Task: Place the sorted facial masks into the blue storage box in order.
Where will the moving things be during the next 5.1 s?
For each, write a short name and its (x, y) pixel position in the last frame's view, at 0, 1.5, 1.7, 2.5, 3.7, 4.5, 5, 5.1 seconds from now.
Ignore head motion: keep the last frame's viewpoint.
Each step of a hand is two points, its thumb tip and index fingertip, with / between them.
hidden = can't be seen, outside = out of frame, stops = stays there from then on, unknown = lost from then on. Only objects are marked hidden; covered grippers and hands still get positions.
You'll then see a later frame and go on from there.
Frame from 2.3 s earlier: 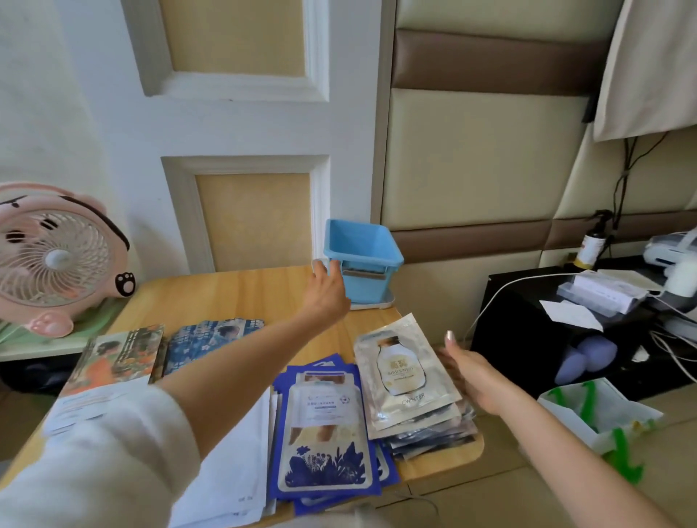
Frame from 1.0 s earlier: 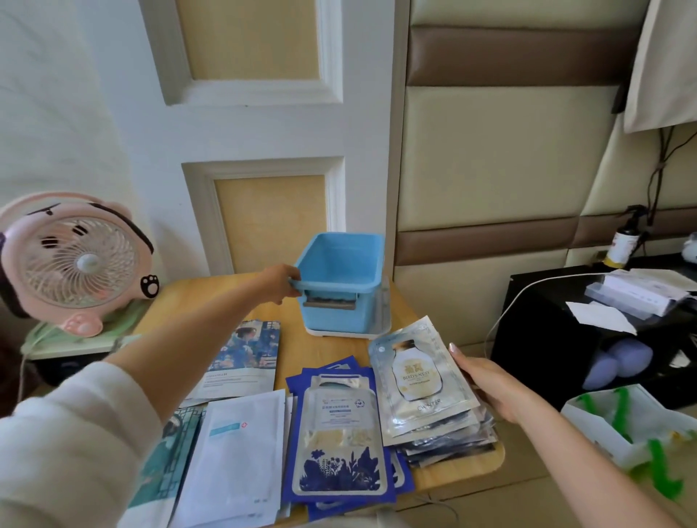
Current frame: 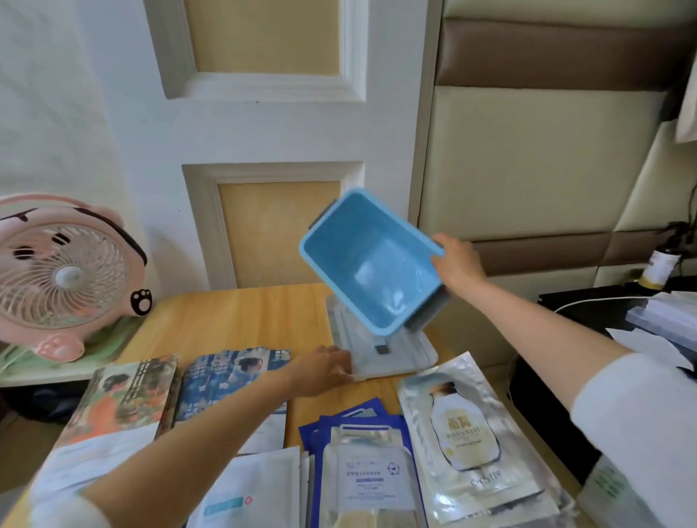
blue storage box: (376, 261) (368, 323) (367, 331) (381, 347) stops
white box lid: (381, 343) hidden (346, 399) hidden hidden (385, 425) stops
stack of blue-bordered floral mask packets: (365, 479) (365, 479) (365, 479) (365, 479) (367, 466) (360, 315) (398, 353) (395, 366)
stack of silver mask packets: (468, 441) (468, 441) (468, 441) (468, 441) (482, 456) (380, 506) stops
right hand: (442, 259)/(429, 252) (425, 286)/(425, 286) (427, 295)/(425, 290) (437, 345)/(467, 323) (466, 428)/(502, 397) (358, 475)/(382, 394) (432, 370)/(443, 352) (431, 380)/(442, 354)

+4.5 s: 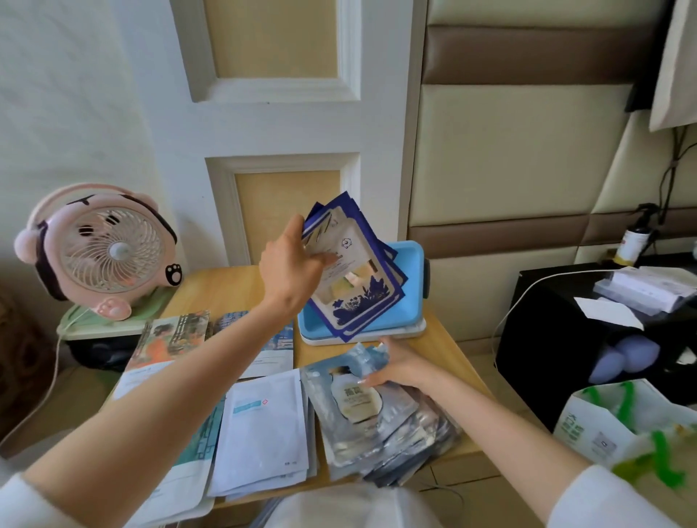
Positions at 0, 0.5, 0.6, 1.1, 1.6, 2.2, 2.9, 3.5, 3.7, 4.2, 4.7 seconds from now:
stack of blue-bordered floral mask packets: (348, 267) (381, 302) (379, 313) (377, 319) (377, 296) (356, 304) stops
stack of silver mask packets: (365, 408) (366, 413) (366, 413) (366, 413) (366, 413) (366, 413) (374, 414) (389, 376) (382, 379) (382, 371) (387, 353)
left hand: (333, 253)/(313, 238) (360, 314)/(349, 297) (354, 321)/(343, 304) (353, 322)/(343, 307) (337, 300)/(332, 296) (336, 327)/(326, 314) (355, 411)/(345, 349) (370, 365)/(355, 327) (360, 365)/(351, 346) (355, 348)/(346, 341) (365, 374)/(353, 338)
right hand: (348, 385)/(371, 339) (407, 316)/(415, 301) (408, 324)/(417, 306) (400, 315)/(407, 300) (419, 290)/(422, 288) (410, 326)/(388, 300) (384, 367)/(408, 376) (391, 349)/(380, 327) (380, 345)/(358, 326) (400, 388)/(404, 334) (403, 388)/(411, 350)

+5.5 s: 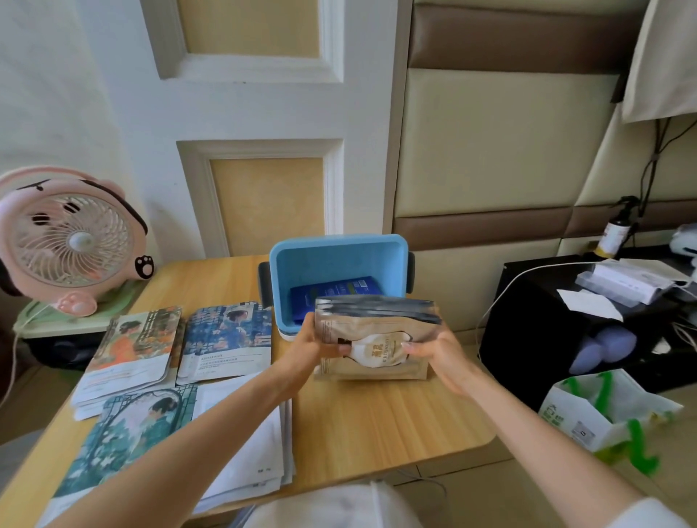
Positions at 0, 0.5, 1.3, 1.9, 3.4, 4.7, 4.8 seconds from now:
stack of silver mask packets: (376, 341) (371, 349) (364, 289) (341, 284) (323, 284) stops
stack of blue illustrated mask packets: (227, 342) (227, 342) (227, 342) (227, 342) (227, 342) (325, 332) (333, 330)
left hand: (349, 353)/(338, 318) (334, 356)/(327, 325) (308, 297)/(306, 296) (303, 303)/(307, 282) (182, 357)/(165, 324) (300, 351)/(296, 343) (310, 352)/(300, 335)
right hand: (401, 354)/(402, 322) (410, 358)/(408, 318) (412, 292)/(413, 289) (381, 299)/(367, 273) (278, 344)/(288, 327) (350, 322)/(348, 301) (368, 336)/(369, 313)

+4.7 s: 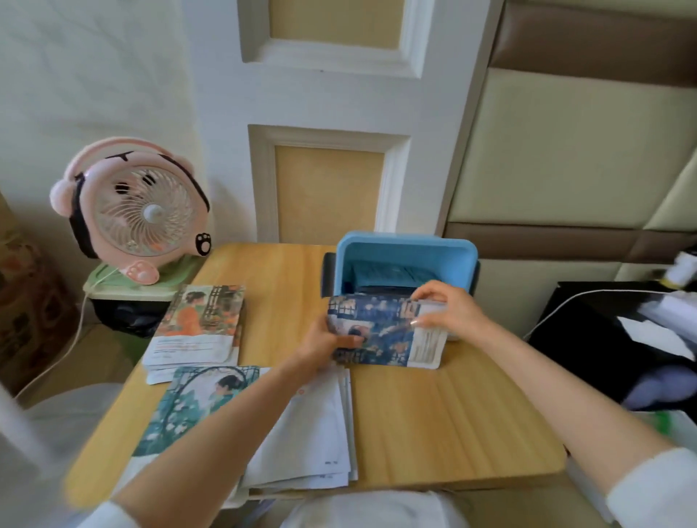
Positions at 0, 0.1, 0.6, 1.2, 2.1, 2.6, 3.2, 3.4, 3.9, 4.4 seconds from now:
stack of blue illustrated mask packets: (387, 331) (393, 330) (402, 333) (410, 266) stops
stack of orange illustrated mask packets: (196, 329) (196, 329) (196, 329) (196, 329) (193, 324) (235, 278) (396, 298) (395, 327) (398, 330) (405, 326)
left hand: (359, 346)/(356, 338) (369, 349)/(357, 330) (370, 333)/(357, 315) (368, 279)/(374, 270) (223, 316)/(206, 304) (221, 268)/(214, 264) (344, 295)/(313, 284) (352, 336)/(342, 310) (358, 333)/(354, 306) (362, 339)/(360, 310)
right hand: (414, 325)/(414, 303) (428, 341)/(430, 317) (433, 338)/(440, 330) (446, 289)/(437, 269) (411, 328)/(391, 324) (377, 350)/(355, 327) (404, 314)/(410, 304) (412, 338)/(413, 322) (412, 342)/(416, 314) (422, 337)/(425, 314)

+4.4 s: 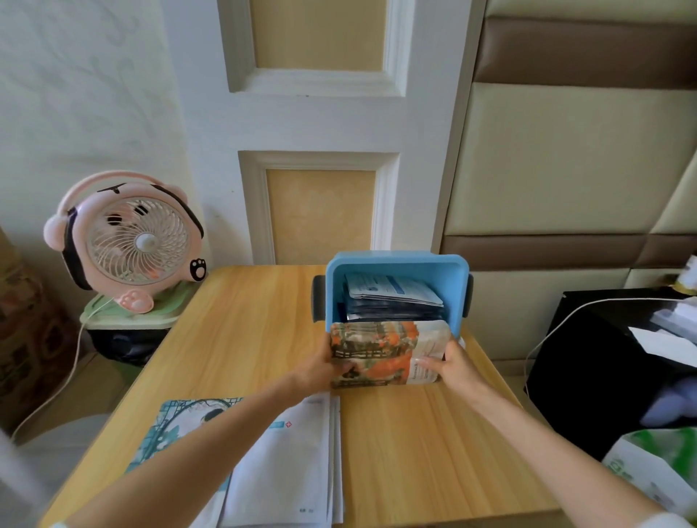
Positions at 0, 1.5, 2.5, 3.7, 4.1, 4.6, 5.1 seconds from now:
stack of orange illustrated mask packets: (389, 353) (406, 288) (403, 296) stops
stack of green illustrated mask packets: (180, 435) (180, 435) (173, 486) (357, 325) (391, 358) (391, 353) (420, 309)
left hand: (352, 365)/(351, 334) (351, 294)/(360, 293) (172, 475)/(188, 407) (321, 313)/(316, 294) (356, 350)/(356, 337) (351, 351)/(344, 336) (357, 323)/(357, 302)
right hand: (416, 360)/(419, 334) (459, 305)/(444, 296) (425, 362)/(402, 359) (375, 369)/(390, 328) (412, 366)/(413, 341) (423, 347)/(429, 336) (474, 316)/(467, 310)

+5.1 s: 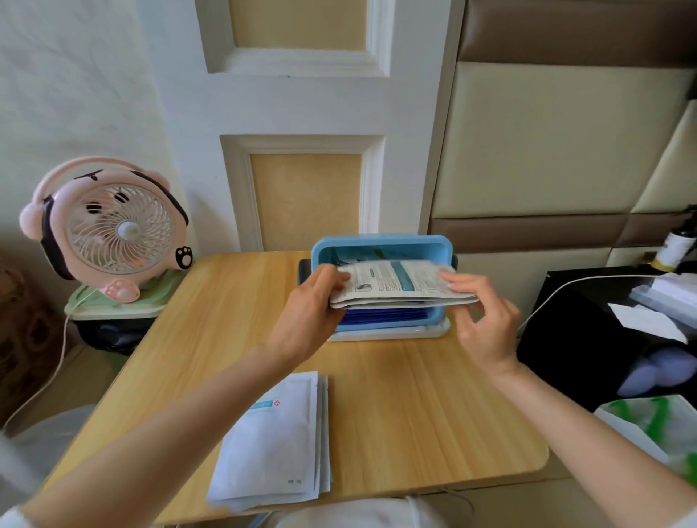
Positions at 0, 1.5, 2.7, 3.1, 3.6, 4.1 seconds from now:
stack of green illustrated mask packets: (397, 284) (377, 261) stops
stack of white mask packets: (270, 441) (270, 441) (380, 345) (378, 344) (383, 355) (380, 361)
left hand: (342, 303)/(341, 282) (336, 284)/(336, 278) (367, 359)/(351, 331) (366, 361)/(351, 331) (368, 368)/(357, 337) (335, 317)/(308, 306)
right hand: (454, 293)/(448, 287) (421, 278)/(407, 250) (394, 359)/(403, 323) (389, 367)/(394, 332) (379, 361)/(363, 313) (382, 366)/(377, 348)

